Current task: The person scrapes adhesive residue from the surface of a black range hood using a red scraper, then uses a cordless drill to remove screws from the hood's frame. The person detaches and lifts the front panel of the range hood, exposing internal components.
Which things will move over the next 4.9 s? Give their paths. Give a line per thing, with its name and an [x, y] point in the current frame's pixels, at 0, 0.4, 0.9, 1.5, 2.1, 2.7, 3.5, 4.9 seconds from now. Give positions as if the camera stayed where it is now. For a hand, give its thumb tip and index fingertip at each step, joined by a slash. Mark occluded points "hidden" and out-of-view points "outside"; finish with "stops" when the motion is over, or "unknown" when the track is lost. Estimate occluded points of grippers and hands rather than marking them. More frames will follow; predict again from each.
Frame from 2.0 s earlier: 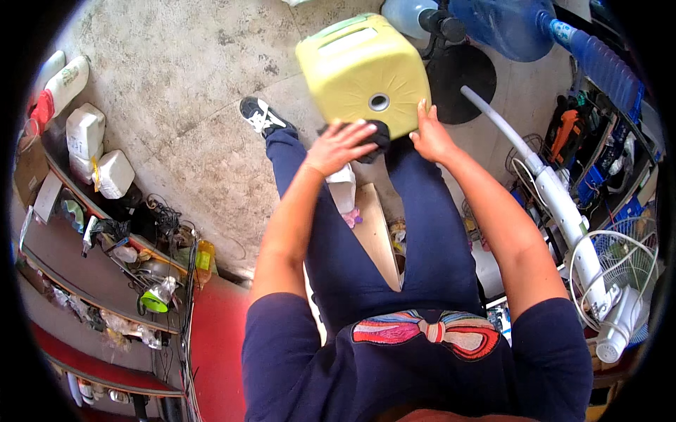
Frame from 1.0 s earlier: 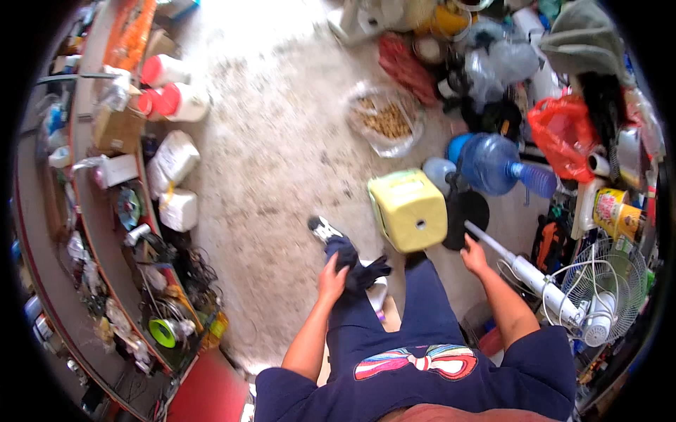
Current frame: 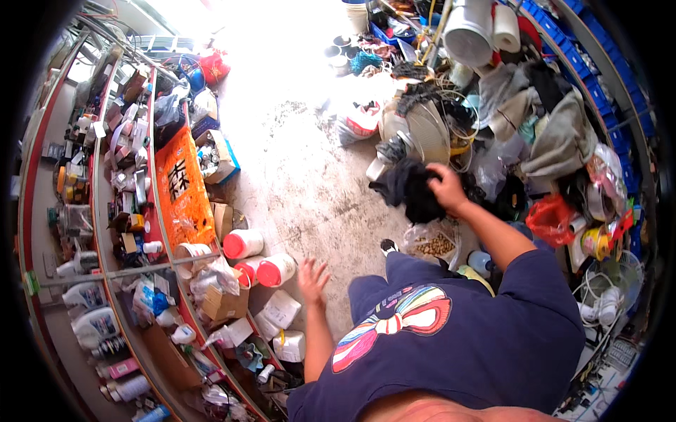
black cloth: [410, 188] [415, 75] [398, 56] hidden hidden hidden hidden hidden
left hand: [305, 268]/[305, 259] [263, 283]/[266, 286] [203, 69]/[205, 70] [206, 66]/[207, 71] [222, 11]/[220, 14] outside outside outside
right hand: [432, 181]/[428, 167] [437, 84]/[455, 80] [362, 70]/[372, 68] [277, 1]/[282, 0] outside outside outside outside

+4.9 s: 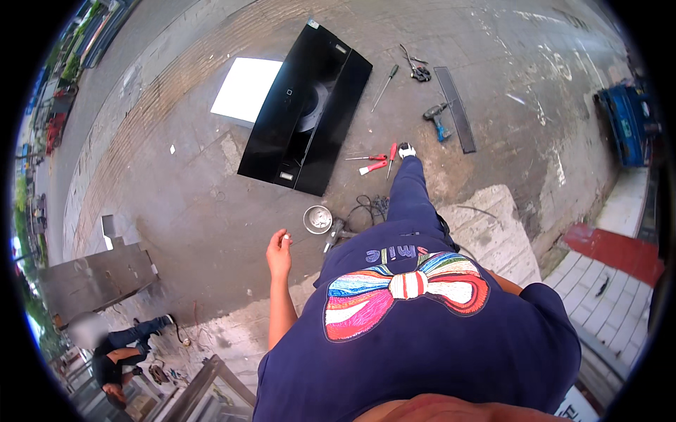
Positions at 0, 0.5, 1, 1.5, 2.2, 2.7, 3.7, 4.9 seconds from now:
red-handled scraper: [374, 168] [374, 168] [374, 168] [373, 166] [312, 175] [292, 186] [287, 189] [287, 189]
left hand: [287, 237]/[286, 231] [360, 197]/[355, 196] [362, 194]/[359, 194] [376, 162]/[380, 168] [320, 179]/[310, 178] [303, 187]/[291, 188] [294, 191]/[284, 191] [292, 191]/[283, 190]
right hand: [446, 271]/[445, 267] [518, 123]/[517, 124] [451, 92]/[448, 93] [353, 121]/[348, 123] [327, 145]/[322, 149] [326, 154]/[322, 158] [325, 162]/[322, 166] [326, 152]/[323, 156]

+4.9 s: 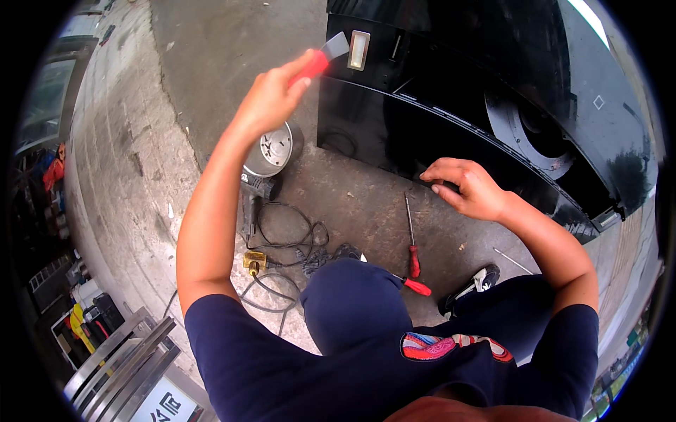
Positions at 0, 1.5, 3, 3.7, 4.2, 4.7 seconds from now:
red-handled scraper: [317, 63] [299, 52] [303, 28] [318, 25] [340, 32] [342, 34]
small rectangular lamp module: [359, 51] [335, 70] [335, 56] [346, 53] [335, 70] [342, 73]
left hand: [307, 79]/[311, 51] [334, 72]/[329, 60] [330, 53]/[323, 42] [343, 51]/[335, 36] [336, 69]/[335, 45] [342, 70]/[341, 51]
right hand: [439, 189]/[427, 178] [419, 194]/[409, 181] [433, 199]/[423, 186] [414, 159]/[404, 149] [428, 92]/[420, 83] [371, 91]/[358, 87]

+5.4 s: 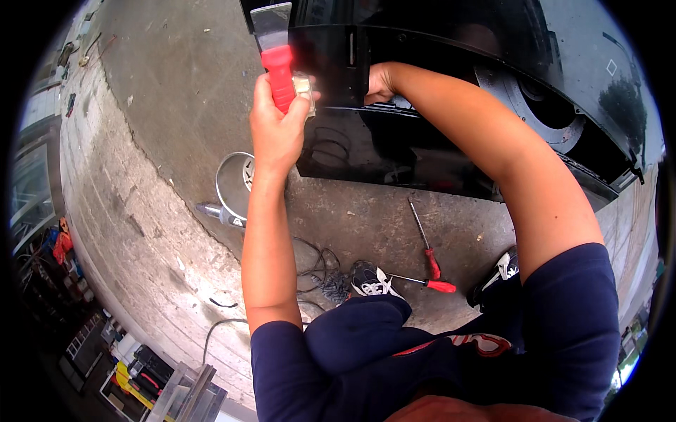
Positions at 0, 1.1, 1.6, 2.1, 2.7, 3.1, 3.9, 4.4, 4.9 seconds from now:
red-handled scraper: [278, 61] [254, 52] [243, 60] [260, 70] [259, 77] [277, 85] [244, 79] [236, 72] [237, 85]
small rectangular lamp module: [304, 95] [292, 73] [280, 66] [289, 78] [285, 83] [297, 85] [286, 72] [283, 65] [287, 80]
left hand: [304, 91]/[295, 77] [290, 70]/[275, 50] [272, 62]/[262, 48] [285, 76]/[276, 59] [281, 83]/[267, 68] [295, 93]/[279, 76] [275, 77]/[259, 67] [276, 70]/[256, 54] [272, 89]/[256, 70]
right hand: [329, 104]/[319, 103] [350, 117]/[347, 113] [354, 115]/[346, 110] [372, 119]/[367, 115] [354, 114]/[347, 111] [349, 112]/[343, 111] [351, 115]/[346, 113] [359, 92]/[360, 88] [333, 89]/[331, 86]

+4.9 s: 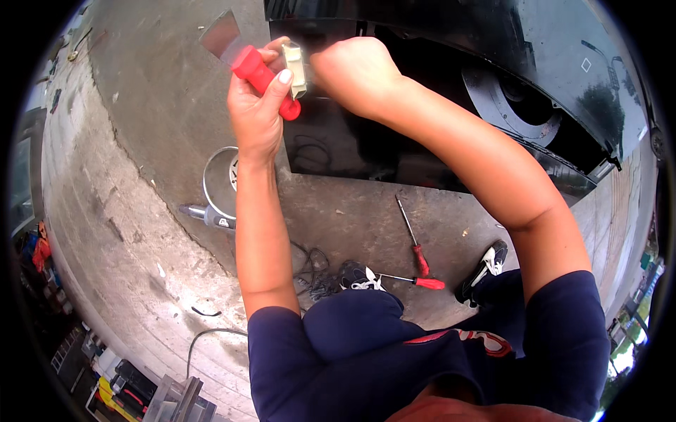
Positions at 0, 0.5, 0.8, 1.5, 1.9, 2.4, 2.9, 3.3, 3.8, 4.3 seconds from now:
red-handled scraper: [251, 65] [263, 68] [265, 66] [252, 62] [258, 56] [245, 46] [185, 248] [254, 370] [246, 357] [336, 214]
small rectangular lamp module: [295, 70] [308, 67] [311, 65] [299, 58] [311, 58] [310, 43] [224, 222] [255, 362] [243, 340] hidden
left hand: [286, 72]/[272, 53] [294, 74]/[282, 55] [296, 70]/[284, 50] [283, 64]/[269, 45] [290, 63]/[278, 40] [281, 50]/[267, 25] [203, 251]/[188, 230] [249, 363]/[248, 365] [244, 351]/[245, 352] [347, 235]/[342, 195]
right hand: [337, 81]/[335, 79] [333, 94]/[331, 78] [326, 69]/[331, 67] [338, 71]/[335, 66] [335, 82]/[331, 73] [312, 46]/[321, 42] [431, 175]/[418, 139] [395, 198]/[376, 183] [437, 177]/[425, 158] [571, 200]/[568, 188]

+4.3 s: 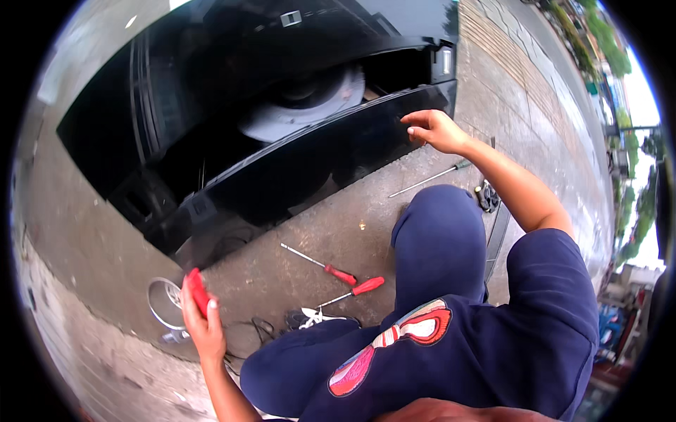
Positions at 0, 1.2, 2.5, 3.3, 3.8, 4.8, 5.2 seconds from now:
red-handled scraper: [198, 289] [464, 85] [471, 82] [448, 69] [451, 68] [483, 120] [483, 115]
small rectangular lamp module: [447, 62] [447, 62] [447, 62] [448, 68] [448, 72] [474, 108] [458, 115]
left hand: [214, 298]/[195, 276] [428, 113]/[427, 104] [424, 96]/[423, 90] [418, 98]/[417, 91] unknown
right hand: [411, 131]/[403, 123] [464, 93]/[468, 85] [468, 82]/[465, 87] [441, 73]/[451, 72] [440, 76]/[450, 73] [469, 118]/[472, 111] [472, 111]/[467, 108]

